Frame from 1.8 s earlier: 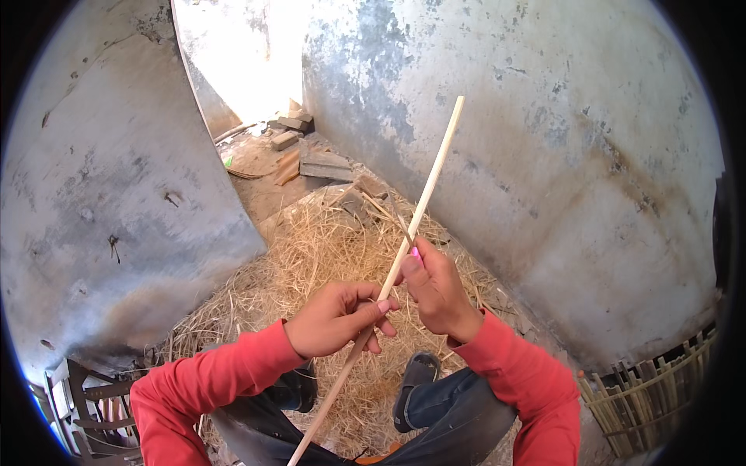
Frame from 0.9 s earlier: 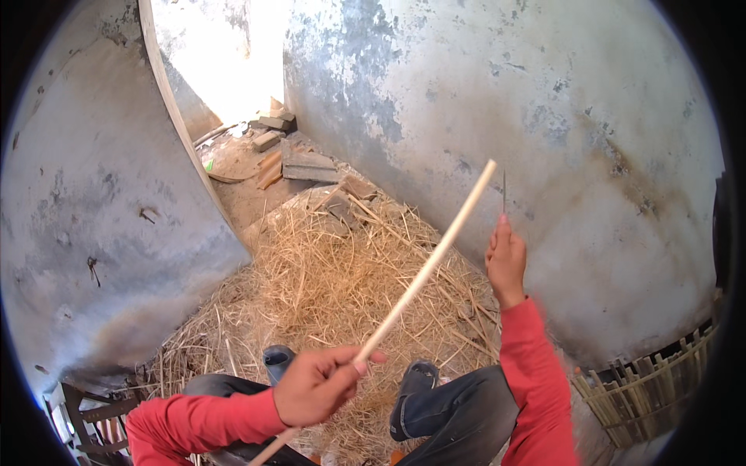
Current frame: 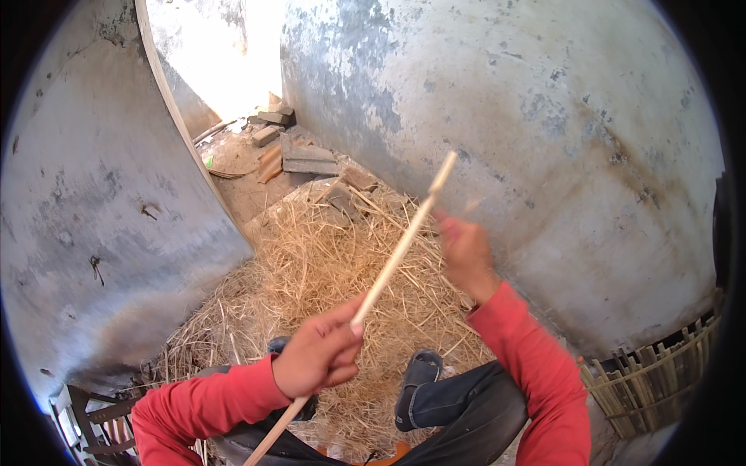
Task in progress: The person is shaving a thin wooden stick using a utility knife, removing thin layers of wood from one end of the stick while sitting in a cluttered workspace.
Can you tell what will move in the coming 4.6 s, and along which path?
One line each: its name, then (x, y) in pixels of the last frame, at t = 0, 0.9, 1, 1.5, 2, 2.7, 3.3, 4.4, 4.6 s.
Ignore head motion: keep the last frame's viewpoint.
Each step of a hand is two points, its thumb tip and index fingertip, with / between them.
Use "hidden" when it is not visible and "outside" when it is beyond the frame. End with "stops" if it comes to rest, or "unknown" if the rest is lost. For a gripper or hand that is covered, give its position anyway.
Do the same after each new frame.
thin pale wooden stick: (362, 312) (362, 322) (349, 317) (401, 338) (388, 323) (350, 320) (359, 336) (356, 332) (352, 330)
knife with pink handle: (438, 211) (380, 305) (390, 272) (547, 187) (494, 209) (384, 270) (437, 235) (438, 233) (402, 277)
left hand: (360, 330)/(374, 297) (342, 350)/(371, 323) (331, 347)/(361, 321) (346, 389)/(387, 364) (356, 367)/(382, 342) (346, 332)/(365, 308) (345, 357)/(368, 334) (337, 360)/(362, 338) (336, 359)/(360, 339)
right hand: (440, 214)/(445, 240) (380, 315)/(401, 321) (386, 288)/(407, 299) (541, 184)/(529, 209) (460, 228)/(452, 231) (386, 285)/(410, 288) (444, 244)/(455, 270) (453, 244)/(462, 273) (406, 287)/(426, 302)

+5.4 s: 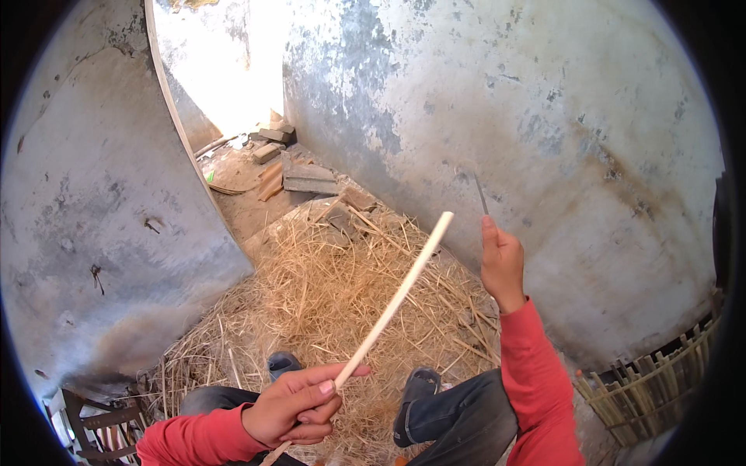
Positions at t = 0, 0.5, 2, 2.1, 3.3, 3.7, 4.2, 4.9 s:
thin pale wooden stick: (366, 346) (349, 341) (382, 358) (373, 354) (376, 343) (374, 338) (371, 336) (366, 333)
knife with pink handle: (485, 210) (377, 319) (512, 205) (509, 210) (466, 242) (425, 262) (415, 267) (390, 295)
left hand: (329, 385)/(362, 370) (333, 363)/(355, 344) (340, 400)/(358, 367) (336, 396)/(354, 364) (346, 383)/(364, 368) (347, 378)/(365, 372) (342, 373)/(361, 369) (344, 370)/(361, 365)
right hand: (485, 218)/(487, 252) (384, 326)/(405, 338) (500, 215)/(497, 238) (504, 219)/(498, 242) (481, 251)/(464, 272) (444, 267)/(437, 279) (429, 279)/(421, 286) (415, 297)/(406, 301)

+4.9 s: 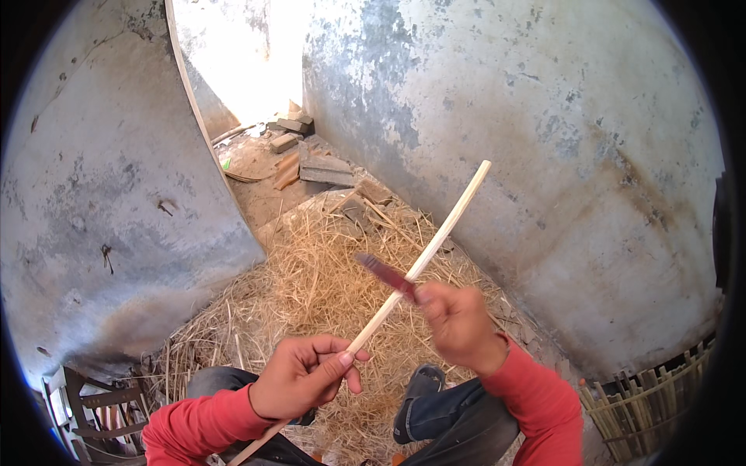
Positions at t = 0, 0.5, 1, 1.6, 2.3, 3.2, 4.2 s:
thin pale wooden stick: (375, 323) (370, 319) (368, 331) (365, 328) (367, 332) (402, 332) (391, 314)
knife with pink handle: (402, 284) (371, 303) (406, 276) (407, 264) (435, 248) (521, 209) (459, 228)
right hand: (428, 288)/(418, 292) (391, 309)/(390, 316) (433, 275)/(429, 287) (424, 274)/(419, 284) (450, 256)/(443, 270) (491, 224)/(480, 233) (469, 247)/(455, 253)

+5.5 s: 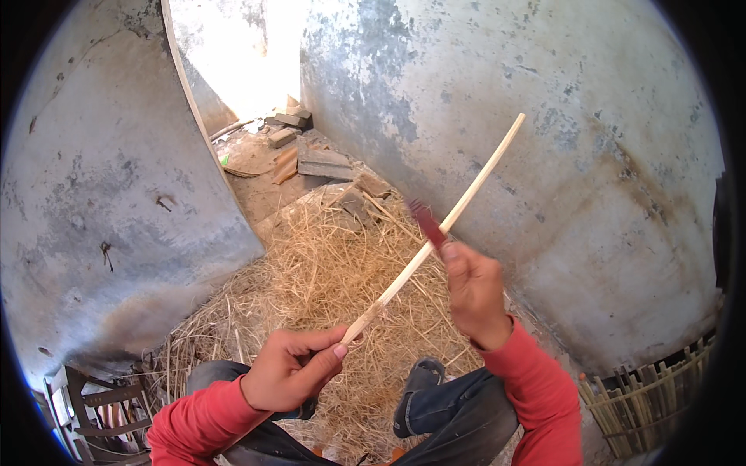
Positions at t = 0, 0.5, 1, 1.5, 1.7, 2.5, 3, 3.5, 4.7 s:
thin pale wooden stick: (381, 303) (390, 292) (361, 289) (387, 303) (396, 306) (410, 329) (409, 329) (376, 317) (383, 341)
knife with pink handle: (436, 236) (393, 279) (421, 274) (463, 230) (501, 212) (522, 209) (460, 236) (383, 324) (527, 209)
left hand: (344, 353)/(362, 334) (345, 351)/(362, 331) (335, 340)/(341, 320) (345, 357)/(356, 338) (343, 364)/(356, 350) (341, 413)/(354, 401) (380, 385)/(395, 372) (357, 360)/(369, 326) (362, 378)/(382, 353)
right hand: (456, 245)/(448, 259) (400, 297)/(391, 310) (401, 297)/(407, 299) (428, 264)/(429, 256) (466, 235)/(460, 238) (496, 220)/(487, 222) (453, 253)/(448, 263) (385, 337)/(406, 338) (534, 203)/(521, 243)

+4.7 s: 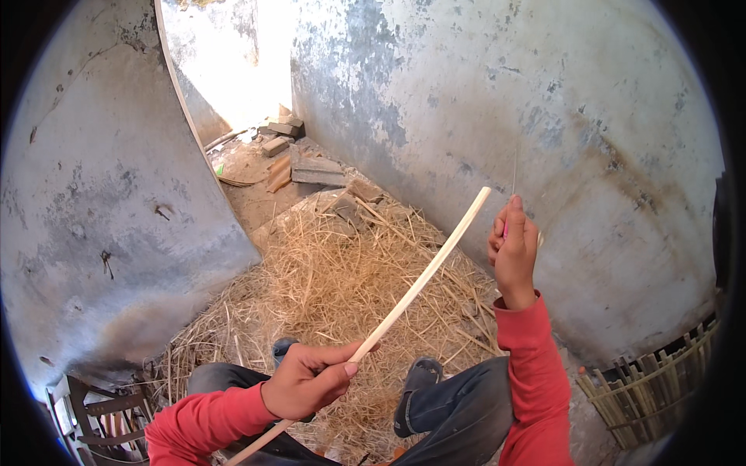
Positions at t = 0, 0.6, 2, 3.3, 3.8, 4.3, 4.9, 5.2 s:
thin pale wooden stick: (378, 334) (356, 327) (365, 337) (378, 336) (367, 334) (370, 335) (370, 316) (374, 324)
knife with pink handle: (513, 204) (397, 280) (506, 221) (487, 211) (451, 237) (478, 211) (383, 281) (473, 215)
left hand: (358, 370)/(377, 346) (340, 359)/(360, 335) (340, 374)/(359, 347) (345, 373)/(366, 353) (341, 371)/(359, 355) (343, 368)/(361, 351) (356, 347)/(374, 324) (345, 360)/(363, 333)
right hand: (520, 198)/(509, 237) (404, 290)/(417, 304) (505, 220)/(485, 246) (491, 225)/(481, 250) (461, 242)/(456, 269) (483, 223)/(468, 252) (399, 290)/(393, 313) (486, 224)/(469, 254)

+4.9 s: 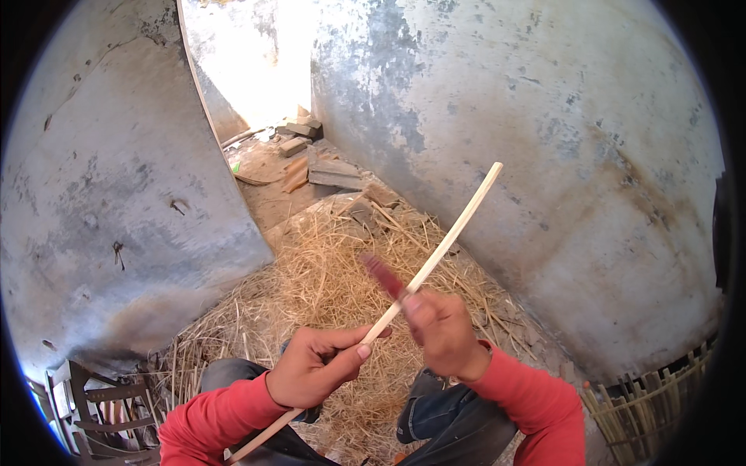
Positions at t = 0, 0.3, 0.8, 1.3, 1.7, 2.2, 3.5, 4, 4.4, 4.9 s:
thin pale wooden stick: (382, 323) (386, 331) (379, 335) (376, 334) (375, 332) (377, 331) (371, 339) (377, 341) (400, 330) (414, 317)
knife with pink handle: (396, 289) (487, 226) (443, 255) (398, 293) (372, 312) (374, 309) (502, 226) (524, 230) (539, 223) (515, 220)
left hand: (367, 352)/(385, 330) (355, 365)/(373, 339) (355, 371)/(369, 348) (355, 367)/(368, 345) (355, 364)/(369, 341) (357, 362)/(371, 341) (350, 371)/(359, 347) (351, 375)/(362, 351) (348, 384)/(360, 361) (340, 388)/(355, 368)
right hand: (412, 298)/(405, 321) (499, 235)/(482, 265) (458, 266)/(448, 279) (417, 302)/(410, 311) (396, 317)/(393, 329) (394, 316)/(395, 333) (497, 229)/(506, 258) (474, 248)/(504, 266) (486, 235)/(513, 256) (525, 230)/(511, 241)

